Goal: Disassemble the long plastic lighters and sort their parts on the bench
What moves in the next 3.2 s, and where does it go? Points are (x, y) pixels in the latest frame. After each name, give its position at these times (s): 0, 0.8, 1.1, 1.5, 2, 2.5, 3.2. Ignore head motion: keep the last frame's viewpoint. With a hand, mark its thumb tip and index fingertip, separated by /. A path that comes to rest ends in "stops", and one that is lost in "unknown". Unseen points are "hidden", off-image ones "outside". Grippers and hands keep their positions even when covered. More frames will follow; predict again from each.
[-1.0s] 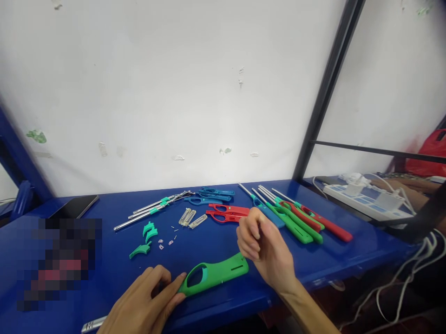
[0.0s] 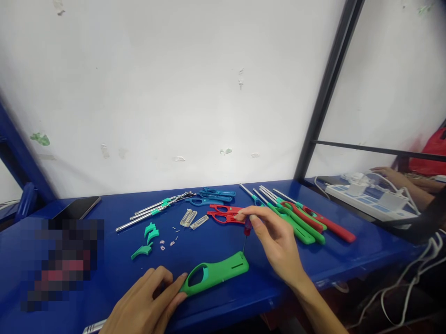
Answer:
small screwdriver: (247, 232) (245, 233) (247, 241) (249, 238) (247, 233) stops
right hand: (251, 218)/(241, 216) (250, 225)/(242, 223) (246, 235)/(250, 238) (253, 229)/(248, 235) (250, 225)/(245, 224) (244, 236)/(252, 233) (242, 234)/(244, 227)

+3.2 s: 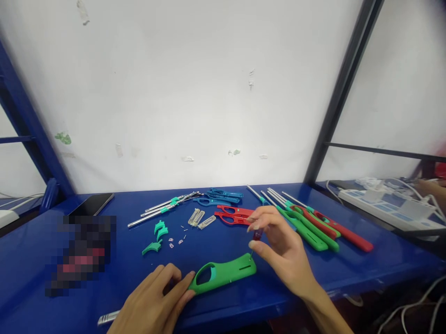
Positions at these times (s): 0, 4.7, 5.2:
green lighter body: (224, 273) hidden (214, 287)
small screwdriver: (257, 236) (263, 235) (266, 238)
right hand: (252, 236)/(255, 228) (218, 283)/(224, 277) (221, 284)/(226, 276)

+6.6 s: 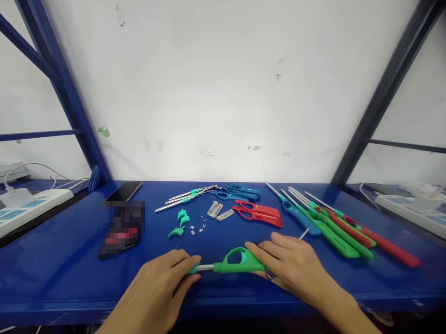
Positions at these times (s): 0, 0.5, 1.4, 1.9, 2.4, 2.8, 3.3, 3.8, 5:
green lighter body: (247, 262) (229, 262) (233, 267) (233, 267) (232, 267) (233, 268) (231, 274) (236, 270) (233, 269)
small screwdriver: (270, 274) (251, 272) (266, 285) (264, 275) (264, 273) (265, 273) (265, 274) (273, 258) (272, 264)
green casing cover half: hidden hidden hidden hidden hidden hidden (239, 265) (245, 240) (266, 226)
teal lighter trigger: hidden hidden hidden hidden hidden hidden hidden (222, 270) (186, 239)
metal nozzle tube with teal collar: (199, 268) (143, 269) (147, 280) (144, 281) (139, 285) (136, 288) (134, 291) (136, 290) (184, 277)
left hand: (196, 273)/(205, 264) (205, 269)/(212, 254) (187, 283)/(217, 268) (197, 273)/(212, 271) (191, 278)/(212, 269) (199, 274)/(211, 257) (183, 277)/(209, 265) (202, 265)/(212, 235) (182, 246)/(182, 235)
right hand: (253, 267)/(247, 244) (236, 273)/(229, 255) (237, 273)/(233, 262) (239, 270)/(233, 254) (244, 265)/(236, 258) (243, 264)/(238, 258) (241, 274)/(237, 262) (251, 246)/(249, 235) (257, 258)/(245, 257)

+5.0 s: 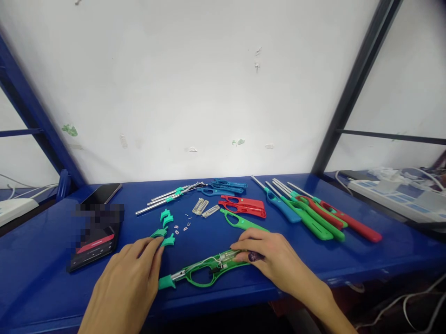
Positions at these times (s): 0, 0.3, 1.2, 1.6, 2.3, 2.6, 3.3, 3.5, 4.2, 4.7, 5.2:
green lighter body: (217, 266) (225, 263) (229, 264) (229, 265) (233, 267) (231, 265) (232, 265) (233, 264) (223, 266) (222, 267) (230, 252)
small screwdriver: (255, 257) (257, 258) (257, 259) (259, 261) (261, 255) (271, 245) (264, 258) (261, 260) (243, 236) (259, 270) (268, 255)
clear fuel tank: (229, 254) (229, 252) (231, 252) (231, 253) (233, 249) (242, 236) (229, 253) (228, 256) (221, 240) (217, 229) (217, 229)
metal nozzle tube with teal collar: (166, 281) (129, 298) (135, 292) (136, 291) (137, 290) (133, 292) (132, 295) (132, 294) (106, 304) (169, 279) (131, 277)
small lighter valve lever: hidden hidden hidden hidden hidden hidden hidden (217, 261) (190, 227) hidden hidden
left hand: (162, 250)/(163, 238) (206, 260)/(215, 248) (208, 258)/(220, 256) (206, 258)/(221, 256) (212, 256)/(221, 264) (208, 255)/(218, 263) (212, 263)/(220, 260) (209, 265)/(219, 269) (188, 229)/(190, 238) (179, 267)/(184, 261) (176, 259)/(194, 257)
right hand: (241, 253)/(229, 253) (246, 250)/(230, 250) (252, 248)/(233, 249) (250, 247)/(232, 248) (261, 247)/(235, 243) (259, 234)/(245, 233) (241, 246)/(233, 247) (243, 248)/(230, 249) (230, 235)/(223, 237) (232, 278)/(227, 259) (246, 259)/(242, 244)

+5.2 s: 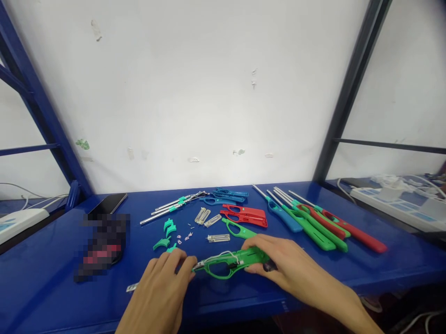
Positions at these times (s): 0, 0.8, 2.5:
green lighter body: (232, 263) (249, 213) (236, 206)
small screwdriver: (270, 265) (270, 221) hidden
metal nozzle tube with teal collar: (136, 287) (165, 230) (180, 203)
left hand: (179, 269)/(197, 267) (208, 210)/(214, 211) (184, 194)/(178, 189)
right hand: (248, 269)/(243, 254) (252, 218)/(248, 204) (270, 195)/(274, 192)

